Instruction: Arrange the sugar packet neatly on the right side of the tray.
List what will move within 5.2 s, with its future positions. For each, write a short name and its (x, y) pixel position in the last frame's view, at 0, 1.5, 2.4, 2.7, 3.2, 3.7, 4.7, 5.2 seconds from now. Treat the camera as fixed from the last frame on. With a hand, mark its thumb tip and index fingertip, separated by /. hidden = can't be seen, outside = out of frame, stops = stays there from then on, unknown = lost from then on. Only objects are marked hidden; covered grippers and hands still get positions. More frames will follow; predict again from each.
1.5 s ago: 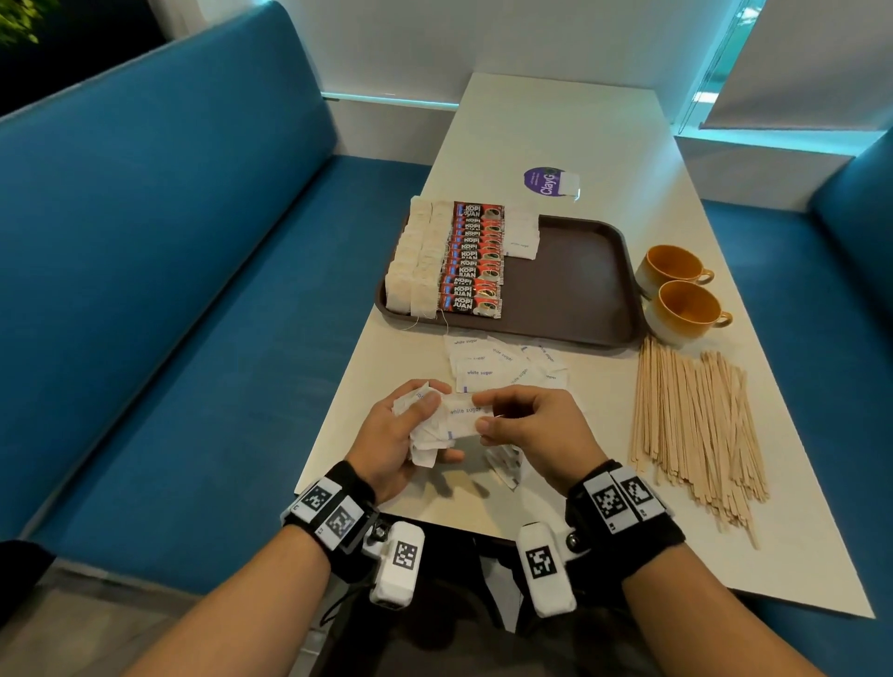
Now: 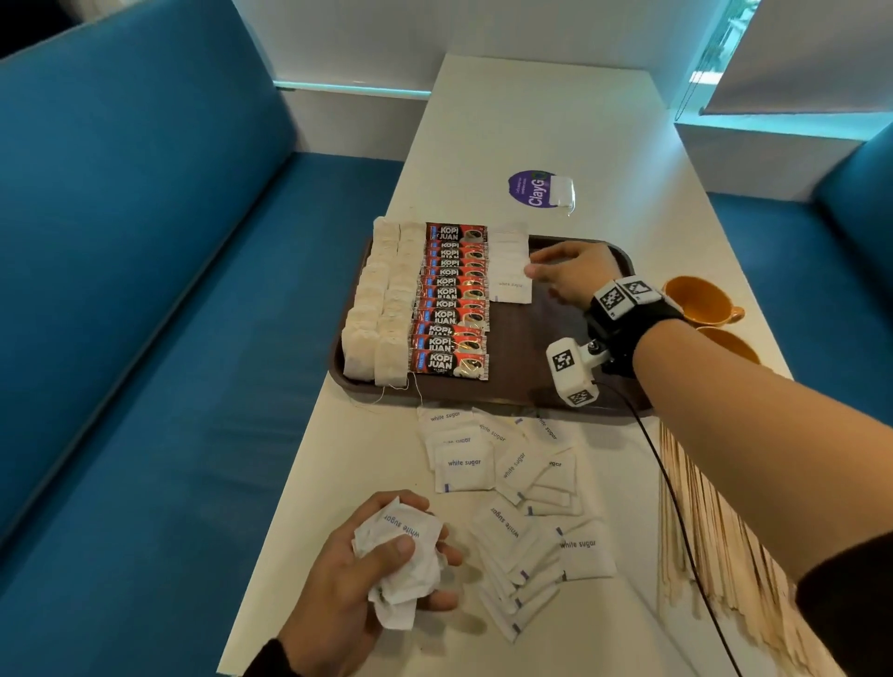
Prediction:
bunch of white sugar packets: (399, 558) (390, 572) (388, 575) (388, 578) (389, 589) (400, 561) (397, 551) (393, 556)
white sugar packet: (511, 289) (512, 307) (512, 307) (512, 307) (512, 307) (512, 307) hidden hidden
white sugar packet: hidden (441, 546) (447, 544) (443, 543) (446, 551) (522, 350) (509, 302) (510, 302)
left hand: (426, 554)/(433, 520) (423, 572)/(418, 513) (433, 576)/(421, 516) (431, 582)/(419, 522) (410, 530)/(416, 532) (417, 583)/(425, 503) (429, 573)/(423, 510) (424, 560)/(421, 522)
right hand: (528, 268)/(533, 262) (497, 575)/(457, 573) (470, 574)/(465, 539) (466, 579)/(461, 543) (470, 586)/(464, 544) (538, 372)/(540, 350) (522, 300)/(527, 291) (468, 488)/(468, 480)

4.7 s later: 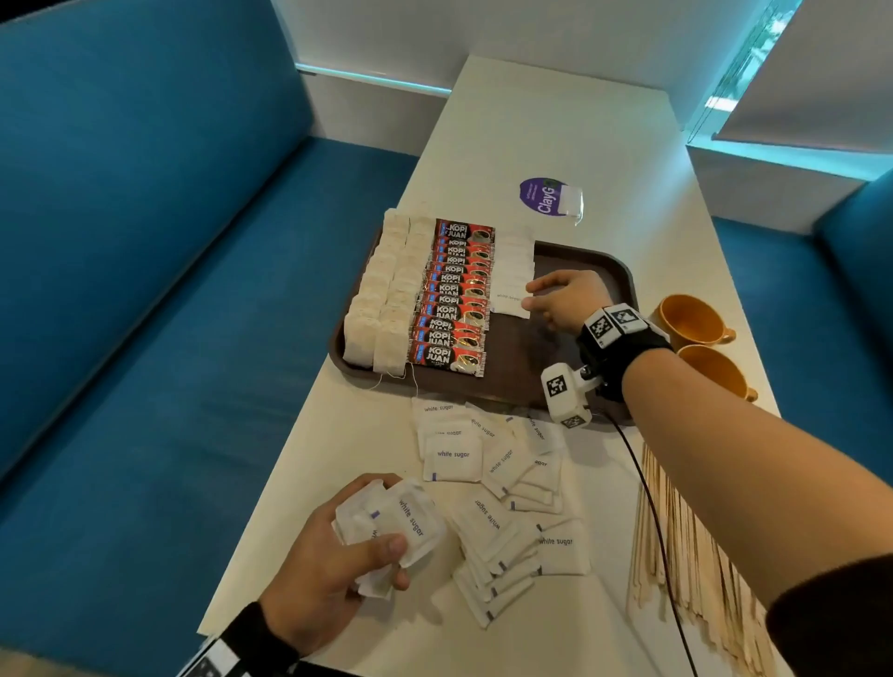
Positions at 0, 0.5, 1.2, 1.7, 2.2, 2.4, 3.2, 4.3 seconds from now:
bunch of white sugar packets: (382, 530) (378, 535) (356, 554) (378, 574) (392, 581) (400, 537) (380, 480) (381, 479)
white sugar packet: (416, 515) (409, 536) (452, 574) (439, 575) (447, 577) (462, 560) (527, 328) (513, 312)
left hand: (412, 553)/(410, 495) (408, 540)/(408, 505) (387, 588)/(396, 504) (404, 602)/(412, 511) (419, 536)/(413, 545) (438, 497)/(429, 505) (391, 492)/(398, 443) (393, 494)/(400, 459)
right hand: (523, 303)/(528, 295) (457, 476)/(456, 469) (475, 539)/(491, 528) (466, 553)/(469, 529) (471, 560)/(471, 527) (483, 548)/(480, 518) (544, 346)/(542, 321) (529, 323)/(532, 313)

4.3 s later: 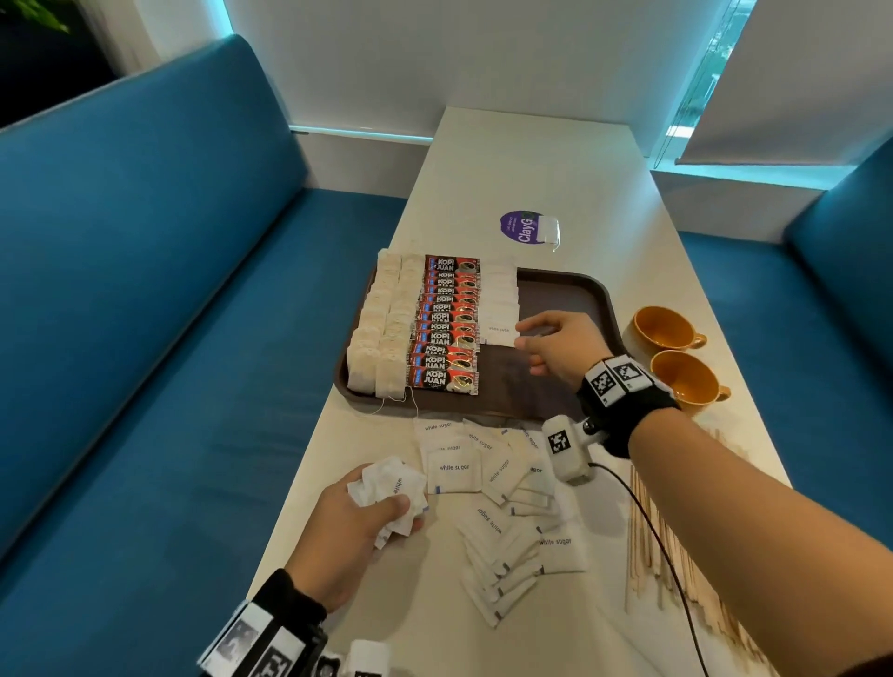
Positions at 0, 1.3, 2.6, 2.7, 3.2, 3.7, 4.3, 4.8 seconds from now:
bunch of white sugar packets: (389, 496) (382, 552) (370, 552) (371, 550) (378, 543) (382, 541) (380, 541) (367, 542)
white sugar packet: (498, 332) (499, 358) (499, 358) (499, 358) hidden hidden hidden hidden
white sugar packet: hidden (447, 500) (425, 532) (429, 530) (512, 353) (498, 346) stops
white sugar packet: hidden hidden hidden hidden hidden hidden (404, 533) (418, 551)
left hand: (402, 508)/(406, 476) (410, 555)/(407, 524) (399, 524)/(397, 518) (396, 519)/(399, 514) (400, 544)/(405, 511) (410, 544)/(408, 521) (401, 558)/(405, 513) (406, 545)/(401, 516)
right hand: (515, 342)/(518, 333) (481, 511)/(481, 504) (445, 557)/(446, 532) (450, 549)/(451, 531) (532, 365)/(532, 353) (510, 347)/(512, 342) (510, 352)/(509, 353) (432, 550)/(438, 525)

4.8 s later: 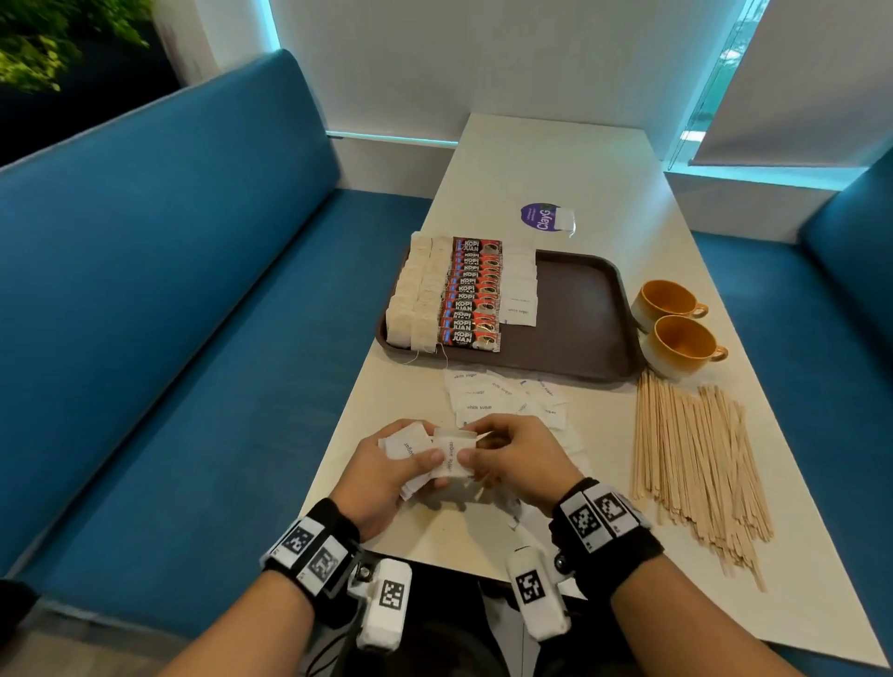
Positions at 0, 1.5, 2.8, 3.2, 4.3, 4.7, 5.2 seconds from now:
white sugar packet: (452, 454) (455, 447) (517, 321) (517, 323) (517, 323) (517, 323) hidden
white sugar packet: hidden hidden (428, 429) (437, 431) (451, 438) (449, 446) (521, 317)
left hand: (440, 454)/(435, 435) (441, 458)/(429, 442) (433, 457)/(436, 431) (440, 458)/(436, 434) (439, 453)/(426, 434) (423, 426)/(424, 441) (427, 455)/(430, 422)
right hand: (462, 460)/(467, 441) (470, 463)/(469, 441) (523, 318)/(529, 316) (471, 387)/(472, 388) (472, 449)/(476, 440) (470, 454)/(467, 437) (537, 334)/(536, 321)

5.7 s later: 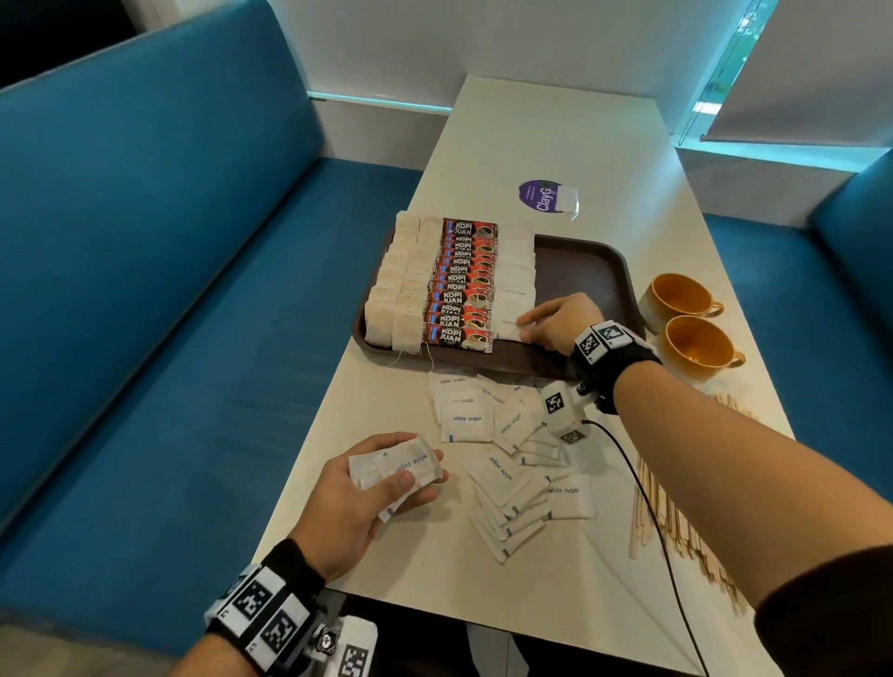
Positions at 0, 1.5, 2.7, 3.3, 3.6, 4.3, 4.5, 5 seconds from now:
bunch of white sugar packets: (395, 472) (384, 480) (387, 469) (387, 468) (384, 464) (377, 473) (374, 470) (373, 478)
white sugar packet: hidden (429, 477) (518, 336) (509, 340) (513, 341) (511, 350) stops
white sugar packet: hidden hidden hidden hidden (411, 459) (436, 475) (432, 474) (430, 485)
left hand: (412, 478)/(415, 444) (416, 467)/(412, 452) (396, 490)/(409, 434) (400, 486)/(407, 433) (410, 472)/(409, 441) (417, 474)/(410, 466) (412, 471)/(410, 464) (410, 461)/(409, 469)
right hand: (519, 333)/(518, 324) (461, 487)/(432, 473) (537, 348)/(538, 331) (517, 342)/(522, 333) (524, 328)/(528, 324) (455, 462)/(474, 455) (448, 475)/(456, 467) (447, 499)/(445, 471)

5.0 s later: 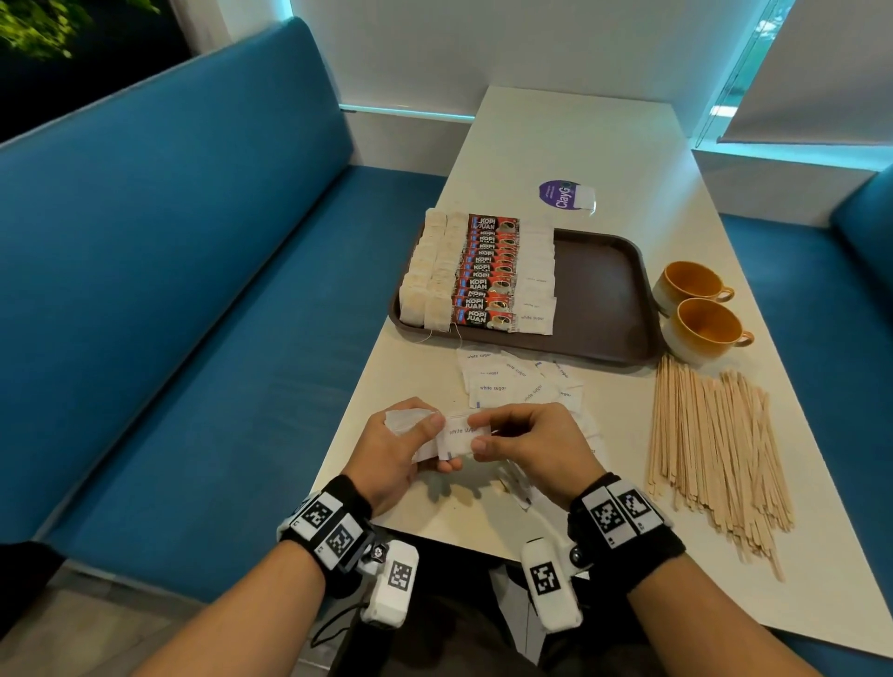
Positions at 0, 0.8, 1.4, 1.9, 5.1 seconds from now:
white sugar packet: (462, 433) (512, 354) (527, 329) stops
left hand: (444, 415)/(442, 424) (428, 446)/(444, 405) (438, 437)/(442, 400) (444, 423)/(447, 411) unknown
right hand: (476, 448)/(474, 425) (522, 369)/(523, 346) (535, 332)/(535, 324) (496, 356)/(497, 352) unknown

